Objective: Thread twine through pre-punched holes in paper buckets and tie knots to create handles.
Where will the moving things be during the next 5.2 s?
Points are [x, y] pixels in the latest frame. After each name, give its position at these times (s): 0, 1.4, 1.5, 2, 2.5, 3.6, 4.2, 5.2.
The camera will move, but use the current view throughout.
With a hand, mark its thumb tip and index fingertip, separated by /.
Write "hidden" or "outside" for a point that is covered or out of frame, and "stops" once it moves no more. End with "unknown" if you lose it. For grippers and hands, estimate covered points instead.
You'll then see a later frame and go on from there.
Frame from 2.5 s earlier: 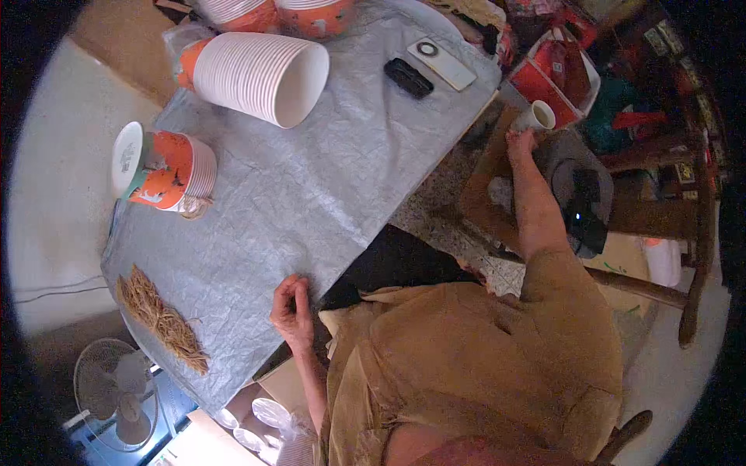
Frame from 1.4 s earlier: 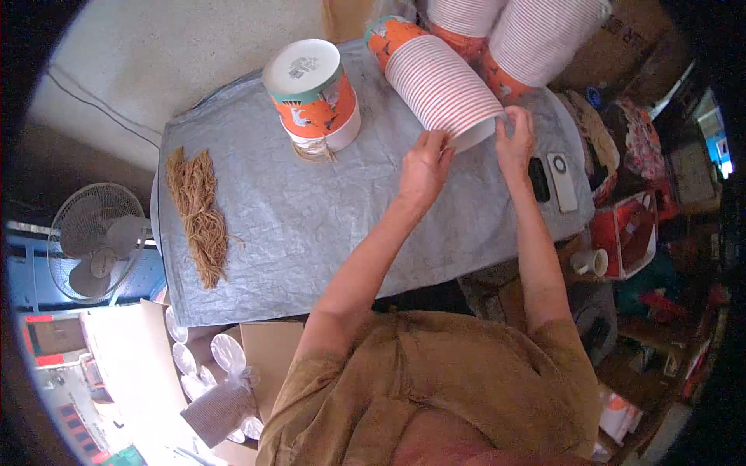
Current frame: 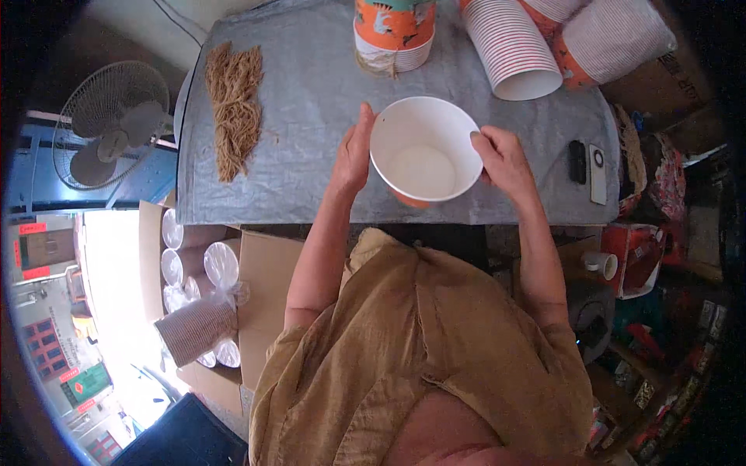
orange paper bucket with white interior: [424, 151] [407, 118] [407, 118] [407, 118] [407, 118] [407, 118] [407, 118] [427, 151]
strand of brown twine: hidden [268, 146] [275, 149] [350, 187] [424, 200] [423, 201] [422, 199] [441, 191]
left hand: [362, 105]/[394, 119] [272, 145]/[275, 150] [279, 157]/[282, 162] [390, 233]/[388, 226] [412, 207]/[417, 193] [419, 198]/[419, 205] [410, 191]/[411, 205] [396, 207]/[403, 190]
right hand: [474, 135]/[478, 154] [438, 187]/[443, 198] [437, 189]/[444, 200] [390, 207]/[381, 202] [433, 202]/[432, 201] [435, 202]/[436, 199] [444, 194]/[442, 195] [446, 188]/[452, 190]

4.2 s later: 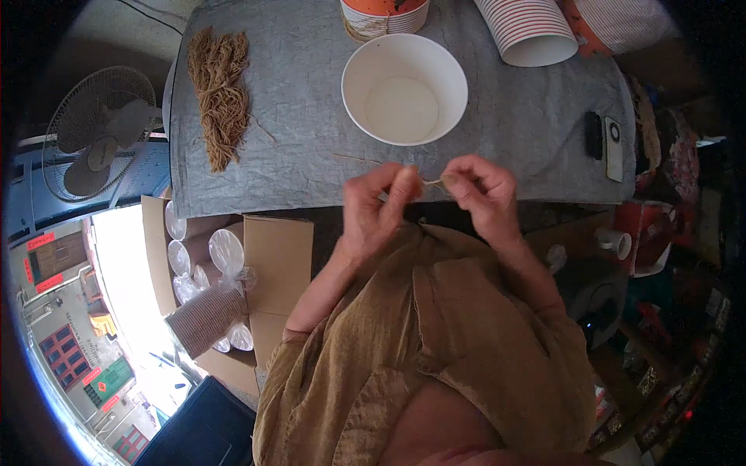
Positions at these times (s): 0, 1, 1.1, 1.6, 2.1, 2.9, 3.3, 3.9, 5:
orange paper bucket with white interior: [404, 90] [428, 126] [431, 123] [439, 131] [440, 131] [421, 98] [418, 84] [394, 75] [396, 71]
strand of brown twine: [424, 181] [446, 170] [444, 169] [442, 181] [442, 181] [460, 145] [455, 133] [435, 149] [457, 128]
left hand: [411, 173]/[413, 187] [397, 188]/[403, 170] [403, 191]/[413, 172] [413, 206]/[426, 187] [414, 205]/[425, 187] [413, 167]/[430, 157] [426, 140]/[434, 134] [391, 132]/[400, 120] [442, 126]/[450, 140]
right hand: [449, 175]/[446, 175] [451, 166]/[458, 169] [450, 165]/[456, 167] [449, 175]/[457, 179] [449, 177]/[455, 180] [449, 134]/[444, 138] [451, 149]/[453, 150] [445, 180]/[448, 182] [473, 126]/[470, 126]

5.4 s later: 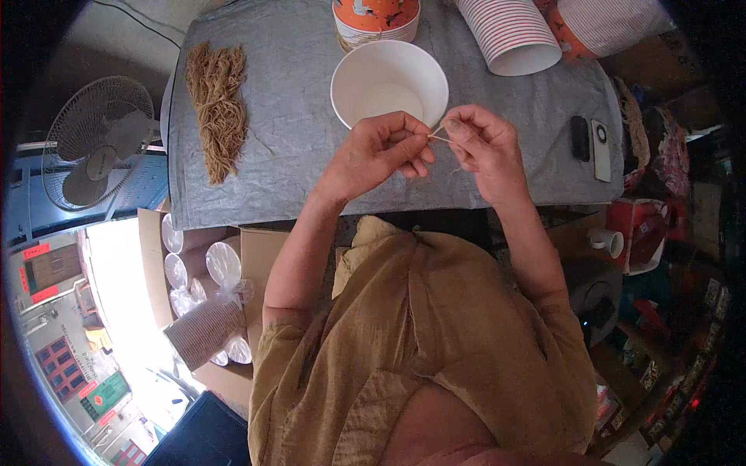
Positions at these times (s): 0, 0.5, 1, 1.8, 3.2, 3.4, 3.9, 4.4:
strand of brown twine: [437, 136] [425, 136] [422, 138] [423, 134] [428, 144] stops
left hand: [423, 137]/[431, 141] [412, 140]/[413, 133] [408, 140]/[407, 133] [413, 134]/[415, 132] [419, 143]/[418, 139] [420, 149]/[420, 142] stops
right hand: [451, 124]/[445, 123] [433, 127]/[431, 132] [429, 129]/[424, 136] [428, 143]/[432, 135] [434, 140]/[428, 137] [435, 141]/[428, 137] [434, 145]/[432, 149] [437, 138]/[429, 141]

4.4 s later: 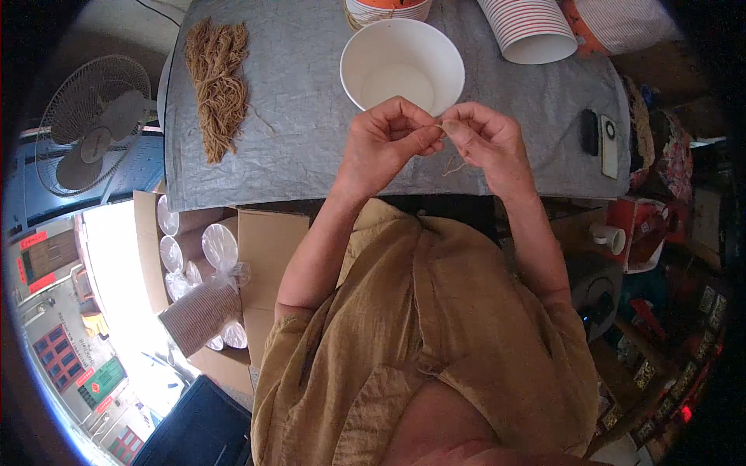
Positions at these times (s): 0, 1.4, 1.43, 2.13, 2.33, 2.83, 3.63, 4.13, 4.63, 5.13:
orange paper bucket with white interior: [402, 68] [411, 63] [410, 64] [381, 54] [379, 51] [374, 53] [374, 53] [385, 59] [393, 87] [401, 120]
strand of brown twine: [442, 126] [456, 98] [457, 97] [498, 70] [490, 69] [481, 84] [432, 84] [456, 6] [400, 75] [416, 109]
left hand: [434, 129]/[430, 127] [437, 114]/[439, 109] [435, 116]/[437, 110] [440, 116]/[438, 95] [478, 144]/[478, 131] [402, 148]/[399, 148] [408, 150]/[401, 147] [379, 119]/[375, 101] [375, 148]/[380, 137] [381, 185]/[388, 175]
right hand: [452, 119]/[443, 122] [465, 99]/[466, 105] [469, 96]/[469, 101] [532, 84]/[520, 87] [518, 83]/[508, 86] [498, 96]/[492, 95] [425, 145]/[426, 145] [478, 10]/[470, 9] [411, 102]/[423, 110] [429, 153]/[437, 153]

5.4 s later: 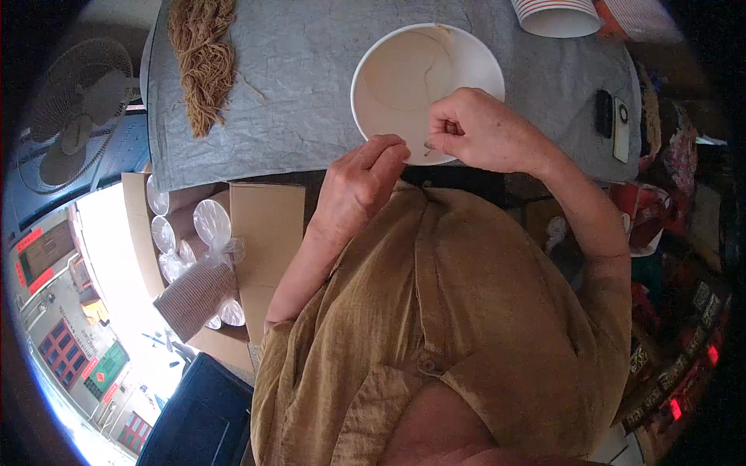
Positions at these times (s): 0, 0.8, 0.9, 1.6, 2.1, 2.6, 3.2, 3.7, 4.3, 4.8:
orange paper bucket with white interior: [422, 90] [422, 88] [423, 88] [420, 64] [407, 57] [422, 57] [435, 58] [431, 49] stops
strand of brown twine: [427, 84] [430, 83] [429, 83] [422, 62] [404, 61] [431, 70] [441, 69] [458, 83] [463, 63] [443, 55]
left hand: [397, 165]/[403, 152] [399, 164]/[404, 152] [398, 162]/[404, 151] [407, 140]/[424, 130] [413, 126]/[430, 114] [421, 123]/[419, 115] [427, 107]/[427, 107] [449, 85]/[447, 76] [437, 76]/[449, 85] [431, 75]/[434, 75]
right hand: [436, 139]/[448, 139] [435, 139]/[446, 139] [434, 139]/[443, 138] [439, 118]/[438, 116] [435, 130]/[427, 129] [465, 125]/[461, 115] [467, 90]/[470, 85] [481, 83]/[476, 76] [476, 62]/[473, 64] [454, 43]/[450, 50]

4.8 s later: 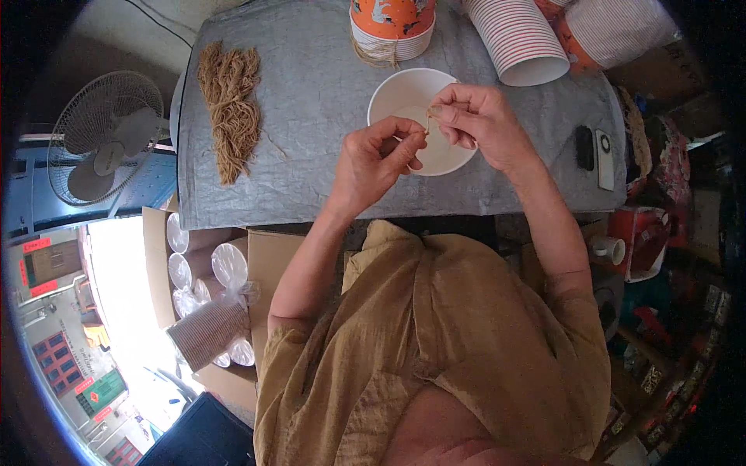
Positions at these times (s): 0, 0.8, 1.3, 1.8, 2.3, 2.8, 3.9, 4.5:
orange paper bucket with white interior: [418, 118] [425, 142] [434, 130] [432, 94] [435, 94] [438, 91] [438, 93] [441, 101]
strand of brown twine: [428, 121] [417, 133] [423, 110] [431, 103] [432, 95] [436, 105] [444, 108] hidden
left hand: [419, 138]/[422, 137] [411, 143]/[406, 135] [419, 120]/[412, 115] [424, 110]/[419, 107] [424, 107]/[422, 103] [424, 105]/[425, 101] [438, 114]/[438, 109] [437, 114]/[436, 112]
right hand: [435, 111]/[433, 116] [421, 124]/[425, 134] [424, 102]/[431, 109] [430, 94]/[436, 101] [439, 89]/[439, 98] [446, 111]/[444, 104] [447, 105]/[446, 108] [449, 107]/[440, 105]

